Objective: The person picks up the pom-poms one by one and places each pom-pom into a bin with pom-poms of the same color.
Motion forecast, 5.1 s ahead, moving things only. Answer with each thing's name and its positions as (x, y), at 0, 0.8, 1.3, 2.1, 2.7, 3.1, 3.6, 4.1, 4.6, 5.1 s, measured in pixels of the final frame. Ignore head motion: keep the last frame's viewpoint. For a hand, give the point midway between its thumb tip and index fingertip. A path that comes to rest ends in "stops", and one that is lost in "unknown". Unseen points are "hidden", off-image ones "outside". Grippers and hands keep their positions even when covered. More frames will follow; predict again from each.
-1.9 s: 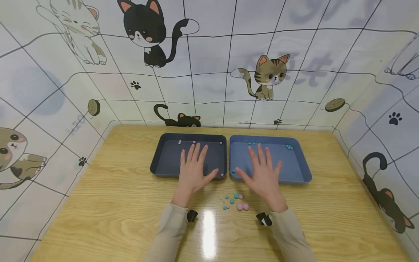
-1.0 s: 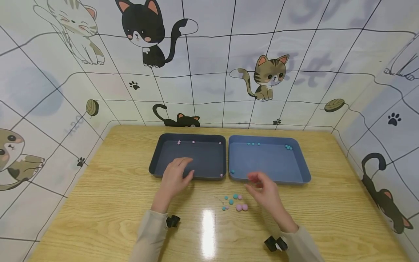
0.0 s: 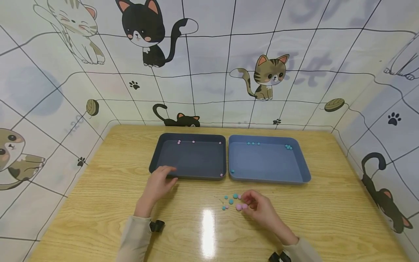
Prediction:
large pink pom-pom: (245, 207) (245, 206) (242, 200) (229, 183) (220, 171) (215, 165) (209, 159) (202, 154) (195, 149) (192, 146)
right hand: (244, 205) (246, 206) (242, 200) (231, 182) (223, 171) (218, 165) (212, 158) (206, 152) (200, 148) (197, 144)

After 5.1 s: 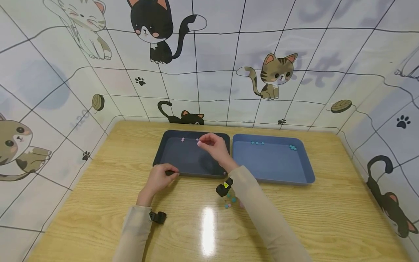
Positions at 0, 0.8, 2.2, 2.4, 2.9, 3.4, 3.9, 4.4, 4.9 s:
large pink pom-pom: (199, 143) (189, 171) stops
right hand: (201, 142) (204, 141) (224, 159) (228, 165) (235, 180) (240, 194) (241, 203) (242, 208) (241, 208)

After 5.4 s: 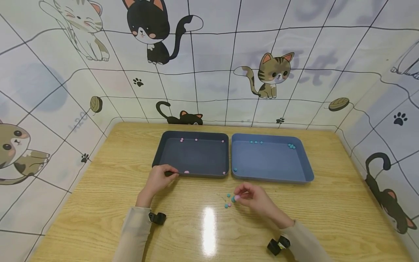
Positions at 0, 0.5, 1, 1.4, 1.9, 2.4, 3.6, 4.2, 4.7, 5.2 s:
large pink pom-pom: (237, 198) (232, 185) (225, 172) (220, 166) (215, 160) (208, 156) (199, 144) (197, 142) (196, 143) (190, 165)
right hand: (238, 197) (233, 184) (227, 171) (221, 165) (217, 159) (211, 154) (203, 142) stops

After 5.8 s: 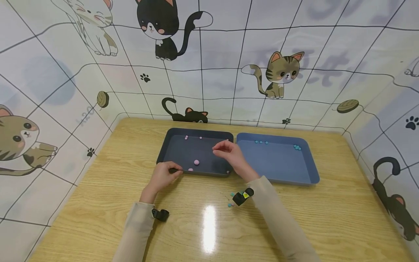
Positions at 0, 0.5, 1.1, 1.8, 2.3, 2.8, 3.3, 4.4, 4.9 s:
right hand: (216, 151) (223, 164) (230, 174) (244, 183) (248, 189) (249, 193) (249, 194) (249, 194) (245, 189)

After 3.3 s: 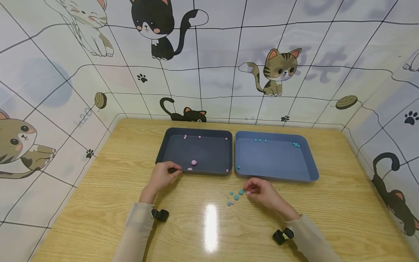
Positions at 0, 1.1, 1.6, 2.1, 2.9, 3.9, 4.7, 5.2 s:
medium pink pom-pom: (248, 193) (247, 192) (244, 187) (236, 179) (224, 165) (211, 150) (204, 142) (201, 140)
right hand: (248, 192) (248, 193) (244, 188) (237, 178) (226, 164) (213, 148) (206, 141) (204, 139)

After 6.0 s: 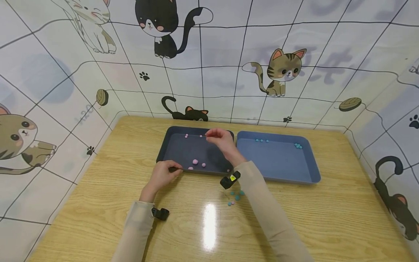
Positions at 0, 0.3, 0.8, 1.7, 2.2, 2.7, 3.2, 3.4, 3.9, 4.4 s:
right hand: (209, 137) (211, 139) (215, 142) (225, 157) (231, 171) (234, 187) (232, 199) (233, 201) stops

